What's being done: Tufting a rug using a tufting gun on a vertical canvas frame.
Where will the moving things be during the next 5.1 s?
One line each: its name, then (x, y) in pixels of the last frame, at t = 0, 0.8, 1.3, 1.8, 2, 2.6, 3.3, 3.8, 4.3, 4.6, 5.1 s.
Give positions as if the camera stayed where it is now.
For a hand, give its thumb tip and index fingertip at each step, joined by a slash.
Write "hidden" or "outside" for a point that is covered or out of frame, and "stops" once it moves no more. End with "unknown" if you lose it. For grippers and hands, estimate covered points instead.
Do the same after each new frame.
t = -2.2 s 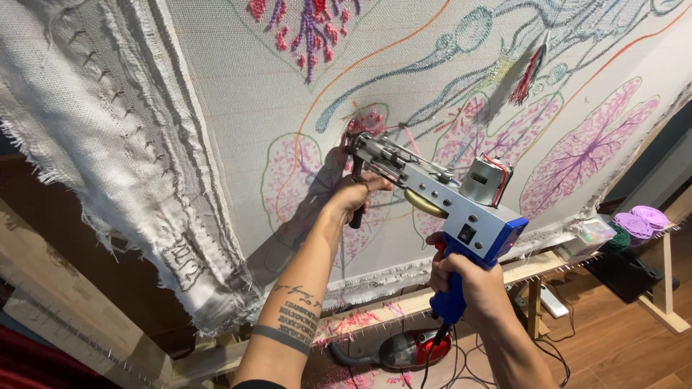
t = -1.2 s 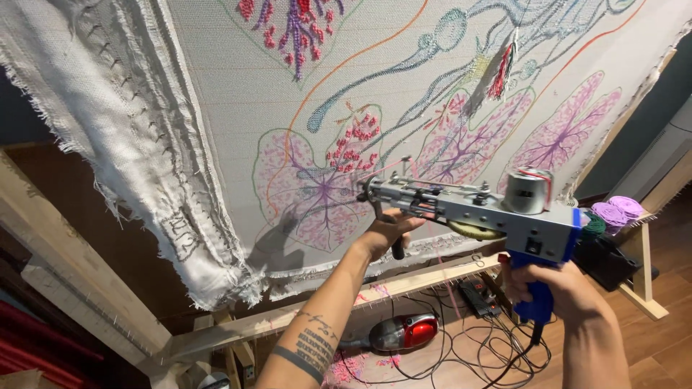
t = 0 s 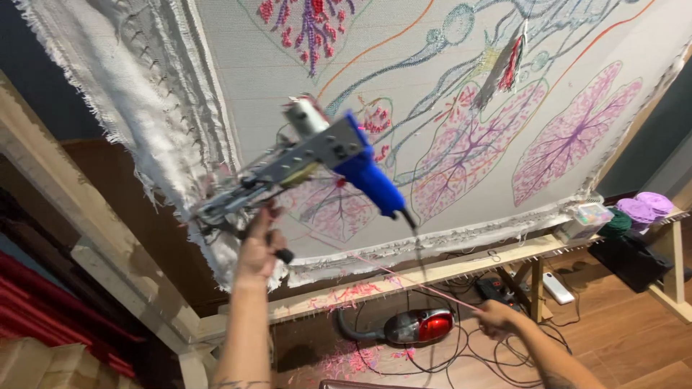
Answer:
blue and silver tufting gun: (306, 158) (265, 219) (248, 262) (303, 258) (314, 240) (289, 186) (262, 220) (300, 248) (259, 257) (276, 248) (320, 245)
pink yarn strand: (416, 285) (264, 73) (309, 169) (276, 340) (260, 341) (317, 275) (487, 189) (280, 86) (346, 157) (417, 203) (354, 207)
left hand: (264, 214)/(273, 204) (213, 269)/(229, 263) (195, 305)/(217, 313) (243, 271)/(252, 275) (244, 259)/(249, 269) (218, 245)/(219, 245) (198, 268)/(206, 272) (227, 281)/(228, 290) (184, 309)/(190, 314) (196, 304)/(200, 306) (239, 288)/(242, 281)
right hand: (472, 314)/(481, 327) outside (309, 147)/(317, 149) (245, 220)/(241, 220) (286, 238)/(264, 232) (381, 298)/(395, 294) (484, 42)/(483, 51) outside (391, 44)/(393, 64) (402, 168)/(405, 169) (371, 210)/(361, 210)

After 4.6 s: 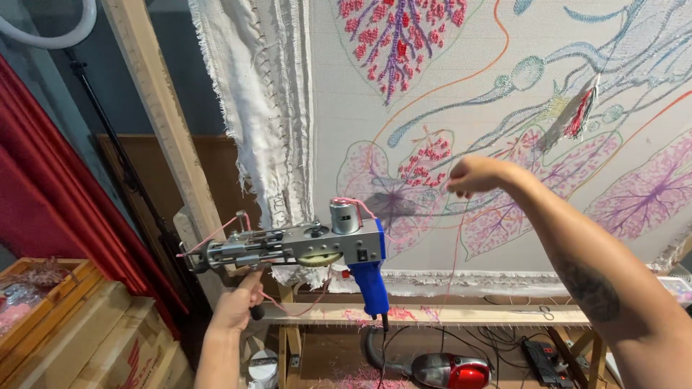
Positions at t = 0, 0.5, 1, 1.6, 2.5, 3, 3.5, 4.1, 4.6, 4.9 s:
blue and silver tufting gun: (327, 244) (364, 250) (383, 261) (428, 250) (459, 271) (454, 272) (440, 283) (446, 289) stops
pink yarn strand: (460, 227) (400, 211) (439, 211) (372, 302) (375, 302) (380, 294) (372, 288) (377, 291) stops
left hand: (256, 273)/(258, 277) (291, 269)/(294, 265) (314, 273)/(316, 276) (355, 264)/(361, 268) (390, 265)/(392, 274) (375, 275)/(375, 281) (366, 279)/(370, 288) (371, 287)/(373, 302) stops
right hand: (450, 192)/(452, 195) (414, 216)/(405, 216) (441, 196)/(439, 193) (444, 280)/(434, 282) (492, 303)/(469, 299) (464, 310)/(461, 308) (459, 330)/(459, 320) (469, 335)/(468, 325) (470, 332)/(479, 315) (468, 329)/(476, 313)

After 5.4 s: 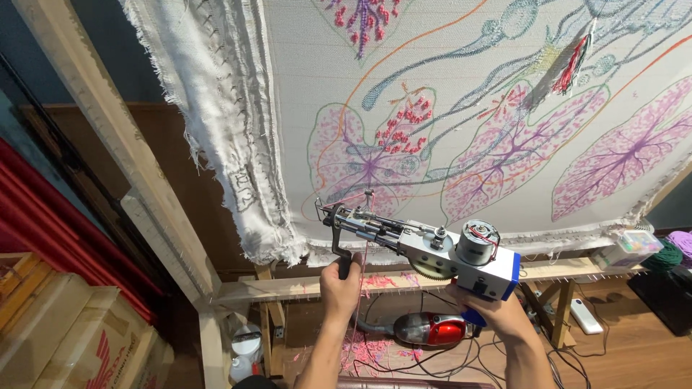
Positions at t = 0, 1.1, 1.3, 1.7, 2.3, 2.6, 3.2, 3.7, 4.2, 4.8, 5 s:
blue and silver tufting gun: (443, 253) (442, 257) (441, 259) (441, 258) (442, 258) (442, 257) (442, 259) (438, 253) (452, 252) (461, 241) (463, 244)
pink yarn strand: (363, 268) (366, 275) (364, 278) (364, 277) (365, 277) (365, 278) (366, 280) (363, 276) (366, 280) (376, 281) (376, 285)
left hand: (357, 259)/(360, 277) (357, 259)/(354, 279) (356, 259)/(353, 281) (358, 260)/(355, 280) (358, 255)/(354, 278) (359, 257)/(354, 280) (359, 258)/(354, 281) (360, 254)/(354, 278) (380, 250)/(372, 240) (383, 244)/(389, 248) (379, 242)/(389, 246)
right hand: (459, 296)/(459, 285) (453, 296)/(462, 295) (451, 297)/(462, 301) (450, 295)/(462, 305) (454, 295)/(469, 309) (452, 295)/(466, 307) (451, 296)/(465, 305) (449, 293)/(462, 302) (461, 285)/(472, 295) (475, 277)/(490, 274) (474, 281)/(488, 279)

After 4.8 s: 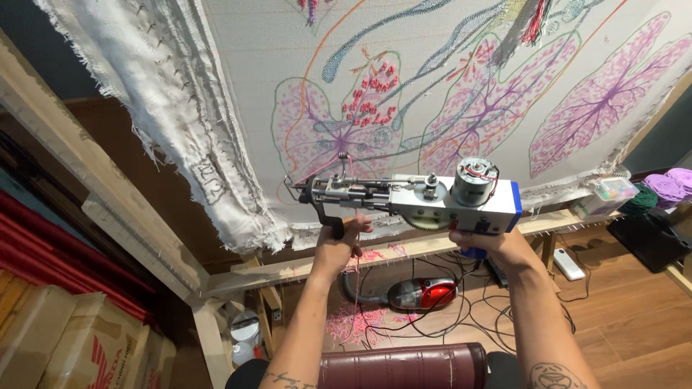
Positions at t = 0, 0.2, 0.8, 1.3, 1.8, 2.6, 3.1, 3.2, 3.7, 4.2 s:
blue and silver tufting gun: (437, 204) (440, 207) (462, 199) (467, 199) (472, 201) (444, 194) (439, 190) (439, 190) (445, 187) (458, 183)
pink yarn strand: (358, 254) (359, 258) (368, 231) (377, 232) (378, 230) (361, 243) (359, 233) (358, 233) (363, 231) (370, 224)
left hand: (361, 217)/(368, 220) (357, 215)/(369, 218) (258, 257)/(250, 249) (269, 344)/(254, 340) (269, 319)/(272, 320) (367, 206)/(363, 195) (363, 197)/(361, 193) (362, 197)/(362, 193) (369, 198)/(373, 200) (381, 193)/(381, 191)
right hand: (452, 238)/(467, 234) (451, 242)/(465, 239) (479, 236)/(484, 226) (480, 235)/(483, 223) (484, 240)/(487, 227) (454, 223)/(460, 240) (460, 224)/(462, 231) (463, 225)/(461, 231) (470, 224)/(454, 218) (476, 223)/(475, 215)

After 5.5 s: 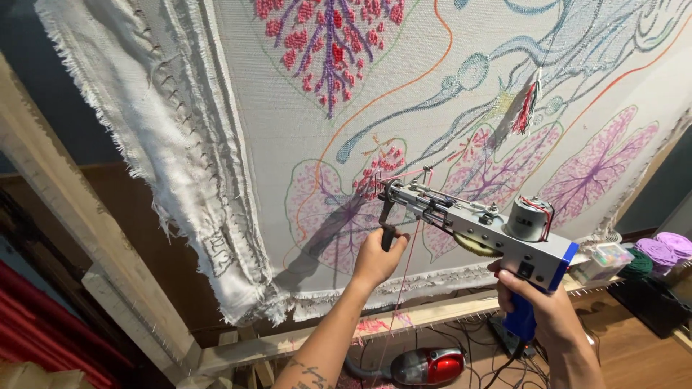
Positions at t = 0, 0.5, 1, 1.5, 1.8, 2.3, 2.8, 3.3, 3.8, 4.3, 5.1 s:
blue and silver tufting gun: (489, 231) (497, 228) (494, 233) (505, 240) (501, 238) (497, 237) (515, 245) (502, 238) (490, 232) (476, 226) (438, 207)
pink yarn strand: (410, 259) (414, 257) (416, 262) (427, 263) (427, 265) (420, 264) (437, 266) (423, 265) (417, 260) (413, 253) (404, 229)
left hand: (404, 240)/(400, 242) (408, 235)/(401, 238) (408, 240)/(400, 245) (418, 244)/(410, 247) (413, 241)/(407, 244) (413, 240)/(407, 244) (426, 244)/(418, 250) (416, 239)/(411, 244) (407, 235)/(402, 240) (399, 227)/(396, 233) (387, 204)/(384, 216)
right hand: (505, 278)/(498, 273) (512, 275)/(507, 268) (510, 280)/(503, 273) (523, 287)/(517, 279) (517, 287)/(509, 280) (512, 285)/(507, 279) (528, 292)/(531, 285) (516, 286)/(510, 278) (503, 280)/(500, 273) (487, 271)/(490, 265) (446, 257)/(445, 246)

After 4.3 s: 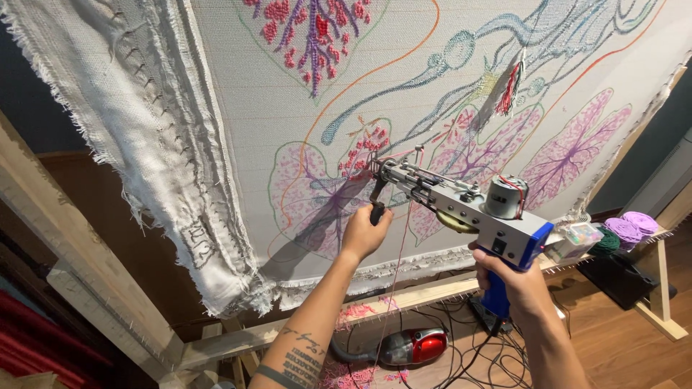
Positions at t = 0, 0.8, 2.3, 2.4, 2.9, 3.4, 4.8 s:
blue and silver tufting gun: (467, 212) (427, 193) (505, 212) (495, 211) (483, 213) (453, 202) (486, 203)
pink yarn strand: (403, 240) (392, 216) (412, 254) (408, 258) (402, 256) (395, 239) (417, 239)
left hand: (389, 215)/(385, 220) (375, 191)/(372, 203) (428, 225)/(424, 229) (422, 230)/(420, 233) (420, 231)/(416, 233) (407, 210)/(404, 210) (426, 211)/(425, 211)
right hand: (479, 257)/(482, 250) (437, 244)/(436, 232) (516, 273)/(518, 243) (510, 275)/(512, 247) (502, 270)/(501, 246) (465, 258)/(462, 238) (506, 260)/(496, 234)

